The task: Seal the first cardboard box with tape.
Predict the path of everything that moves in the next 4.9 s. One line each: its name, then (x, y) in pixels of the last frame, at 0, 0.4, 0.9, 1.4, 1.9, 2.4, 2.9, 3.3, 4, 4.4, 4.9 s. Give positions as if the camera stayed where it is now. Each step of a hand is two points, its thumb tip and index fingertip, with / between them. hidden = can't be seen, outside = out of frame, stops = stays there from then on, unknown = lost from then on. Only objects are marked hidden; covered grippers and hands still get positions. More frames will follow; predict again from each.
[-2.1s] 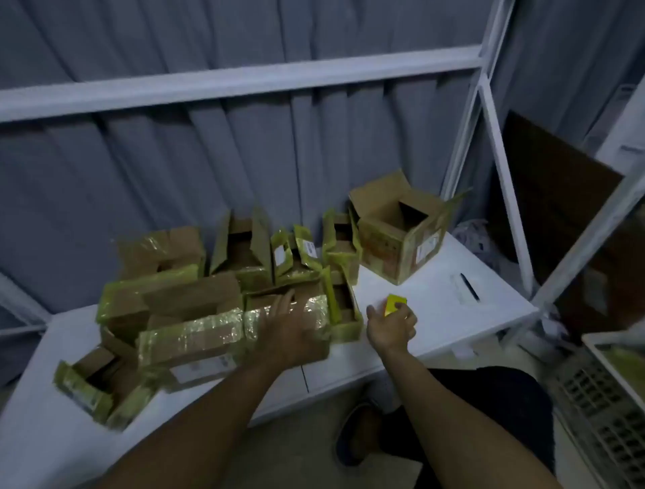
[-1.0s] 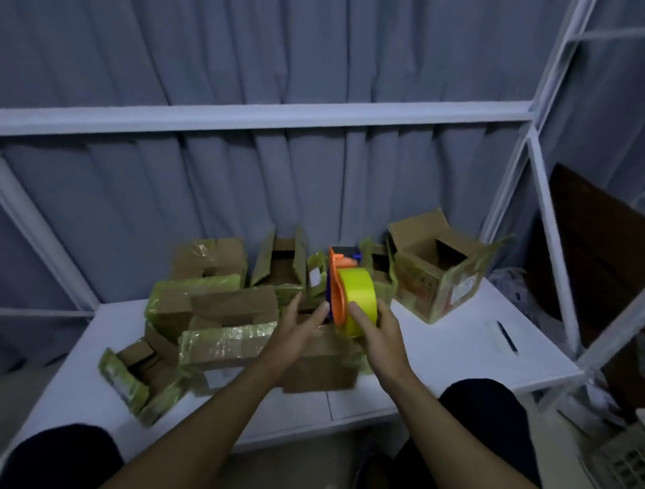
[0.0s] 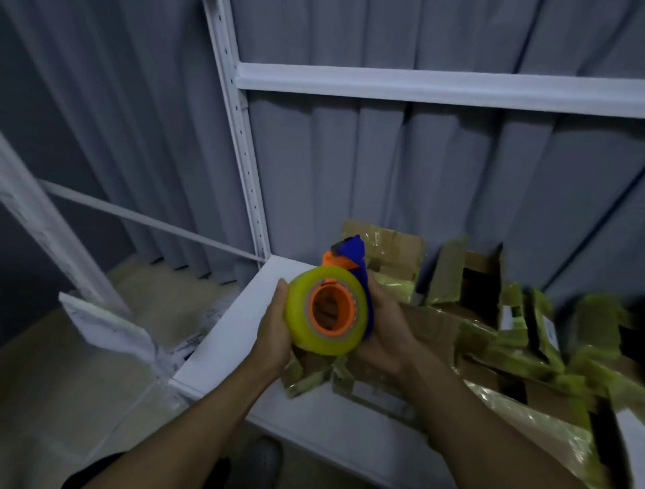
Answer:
blue and orange tape dispenser: (331, 300) (341, 313) (338, 371) (327, 371) (339, 382) (344, 405) (332, 401) (325, 399) (322, 402) (323, 404) (329, 404)
small cardboard box with barcode label: (305, 373) (296, 354) (291, 350) (271, 379) (280, 386) (296, 417) (310, 428) (315, 427) (309, 431) stops
left hand: (283, 282)/(312, 282) (280, 333)/(283, 315) (276, 377)/(284, 344) (291, 406)/(280, 367) (269, 415)/(267, 330) (281, 433)/(274, 389) (281, 433)/(284, 404) (280, 429)/(282, 396) (263, 376)/(273, 379) (278, 383)/(284, 385) (286, 400)/(289, 399)
right hand: (364, 272)/(326, 282) (354, 273)/(336, 286) (333, 340)/(338, 368) (318, 352)/(335, 374) (326, 358)/(349, 385) (328, 382)/(342, 391) (317, 388)/(337, 397) (312, 389)/(333, 402) (306, 389)/(331, 403) (313, 395)/(329, 404) (322, 398)/(337, 400)

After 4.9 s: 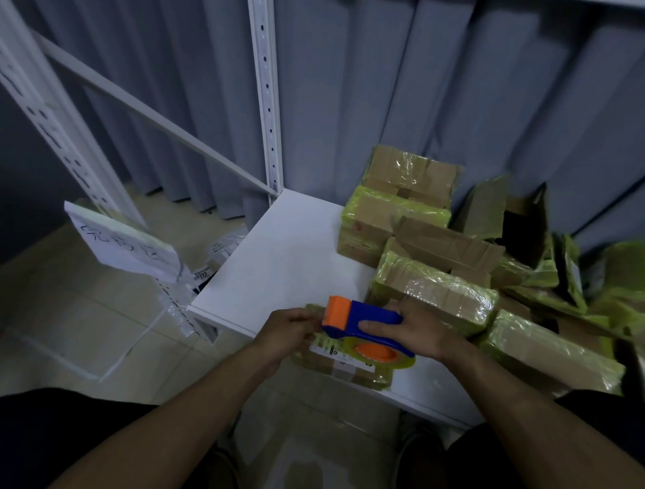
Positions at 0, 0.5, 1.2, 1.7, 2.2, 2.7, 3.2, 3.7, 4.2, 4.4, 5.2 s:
blue and orange tape dispenser: (369, 330) (364, 325) (361, 328) (353, 328) (353, 329) (355, 331) (358, 329) (381, 338) (375, 338) (368, 335) (381, 348)
left hand: (321, 325)/(325, 324) (311, 308)/(312, 310) (274, 316)/(277, 317) (280, 332)/(282, 334) (296, 332)/(282, 326) (306, 325)/(307, 333) (313, 326)/(305, 325) (313, 328)/(307, 326) (332, 363)/(328, 320) (322, 361)/(313, 329) (307, 360)/(312, 315)
right hand: (366, 323)/(374, 327) (354, 314)/(369, 324) (342, 321)/(372, 327) (328, 324)/(365, 326) (328, 325)/(366, 323) (336, 321)/(365, 326) (343, 319)/(367, 331) (361, 325)/(380, 329) (352, 324)/(380, 335) (346, 319)/(376, 335) (360, 330)/(389, 341)

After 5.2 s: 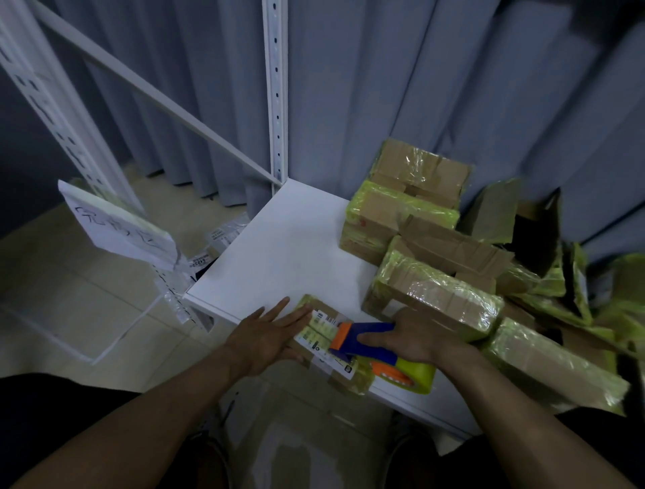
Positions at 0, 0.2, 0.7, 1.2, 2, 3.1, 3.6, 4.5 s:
blue and orange tape dispenser: (381, 351) (379, 349) (381, 350) (391, 359) (381, 360) (399, 380) (397, 386) (415, 414)
small cardboard box with barcode label: (332, 346) (331, 345) (327, 346) (331, 347) (319, 339) (321, 334) stops
left hand: (303, 357)/(311, 311) (306, 363)/(315, 311) (326, 373)/(329, 326) (325, 371)/(328, 327) (317, 377)/(327, 322) (320, 364)/(326, 320) (336, 387)/(347, 331) (336, 382)/(353, 339)
right hand: (360, 331)/(389, 343) (354, 328)/(385, 338) (362, 330)/(384, 354) (387, 338)/(398, 361) (365, 335)/(390, 357) (392, 361)/(403, 389) (389, 368)/(403, 398) (396, 392)/(420, 422)

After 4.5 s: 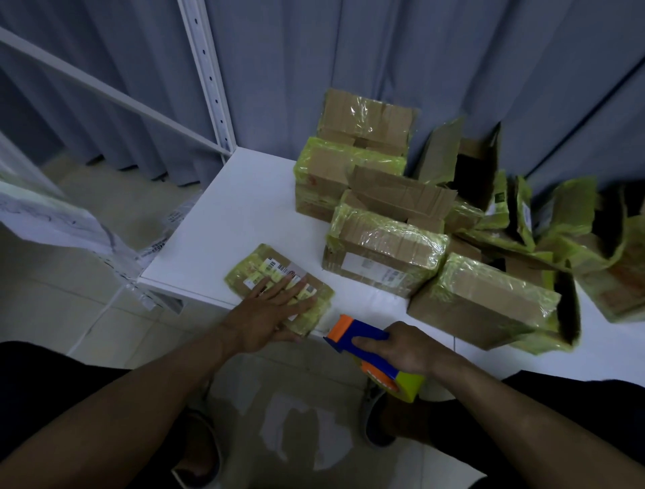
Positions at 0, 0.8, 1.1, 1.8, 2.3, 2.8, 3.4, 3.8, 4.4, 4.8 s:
blue and orange tape dispenser: (373, 353) (351, 343) (362, 336) (369, 351) (351, 349) (337, 344) (333, 341) (326, 340) (311, 330) (301, 324)
small cardboard box with barcode label: (279, 289) (277, 289) (264, 280) (297, 279) stops
left hand: (299, 337)/(312, 295) (295, 332)/(311, 301) (292, 330)/(294, 290) (283, 334)/(298, 305) (290, 310)/(292, 299) (286, 311)/(296, 308) (282, 304)/(287, 304) (273, 311)/(275, 307) (251, 308)/(253, 304) (247, 310)/(249, 306)
right hand: (353, 336)/(379, 360) (330, 332)/(367, 343) (345, 321)/(377, 342) (358, 342)/(381, 364) (350, 351)/(369, 360) (344, 349)/(346, 349) (338, 344)/(341, 345) (330, 343)/(337, 348) (302, 328)/(338, 336) (292, 321)/(326, 327)

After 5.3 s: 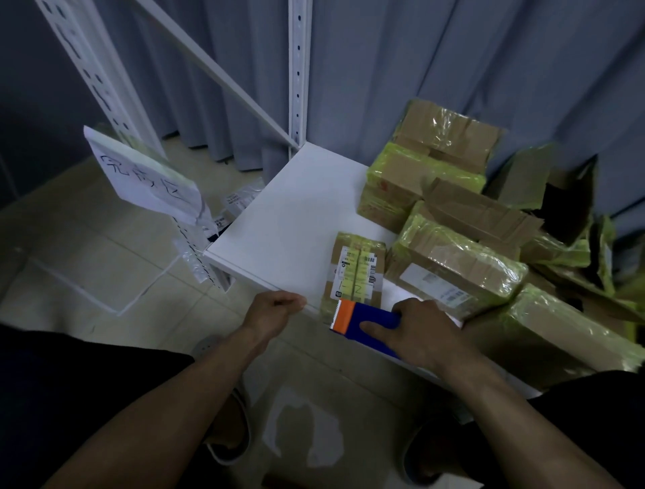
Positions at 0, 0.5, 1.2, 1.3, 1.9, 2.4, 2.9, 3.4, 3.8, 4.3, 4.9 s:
blue and orange tape dispenser: (369, 327) (363, 324) (366, 325) (366, 325) (374, 334) (394, 333) (392, 333) (401, 341) (393, 341) stops
left hand: (304, 302)/(304, 298) (318, 304)/(319, 302) (320, 310)/(330, 291) (324, 314)/(336, 298) (328, 320)/(334, 303) (324, 316)/(332, 293) (342, 332)/(355, 313) (323, 328)/(338, 310) (344, 332)/(357, 310) (316, 330)/(346, 310) (322, 319)/(339, 304)
right hand: (361, 320)/(391, 331) (355, 318)/(387, 324) (356, 320)/(388, 323) (357, 321)/(388, 324) (367, 332)/(394, 339) (384, 331)/(414, 332) (381, 330)/(413, 331) (393, 339)/(427, 345) (383, 339)/(418, 345) (380, 343)/(411, 354) (381, 336)/(415, 350)

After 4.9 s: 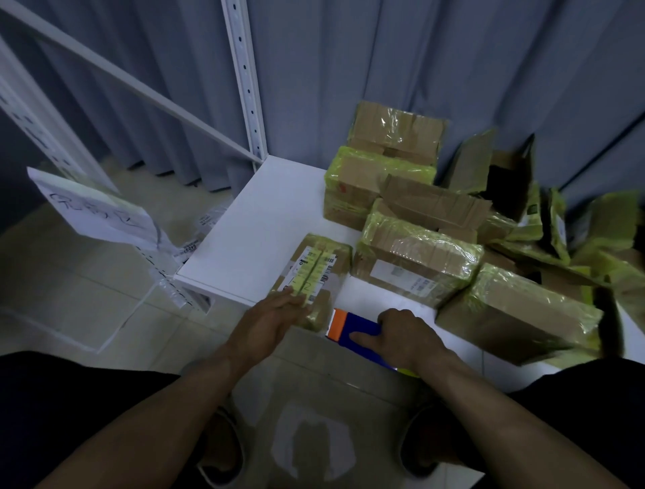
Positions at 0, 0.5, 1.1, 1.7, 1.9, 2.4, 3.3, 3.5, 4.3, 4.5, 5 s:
blue and orange tape dispenser: (363, 337) (351, 329) (349, 330) (364, 325) (357, 317) (359, 305) (362, 329) (357, 330) (357, 335) (355, 337) (346, 336)
small cardboard box with barcode label: (310, 280) (309, 280) (308, 279) (291, 270) (291, 274) (279, 278) (318, 276) stops
left hand: (294, 325)/(309, 308) (290, 323)/(304, 303) (293, 319)/(306, 301) (297, 314)/(291, 290) (269, 319)/(280, 298) (326, 322)/(304, 288) (301, 293)/(310, 280) (299, 289)/(308, 293) (304, 296)/(311, 301) (304, 304)/(308, 303) (290, 305)/(295, 303)
right hand: (351, 333)/(386, 342) (341, 327)/(375, 328) (338, 321)/(374, 329) (352, 315)/(389, 333) (350, 307)/(383, 328) (355, 296)/(378, 321) (363, 323)/(383, 339) (356, 328)/(368, 341) (362, 332)/(369, 343) (361, 335)/(365, 342) (342, 344)/(361, 346)

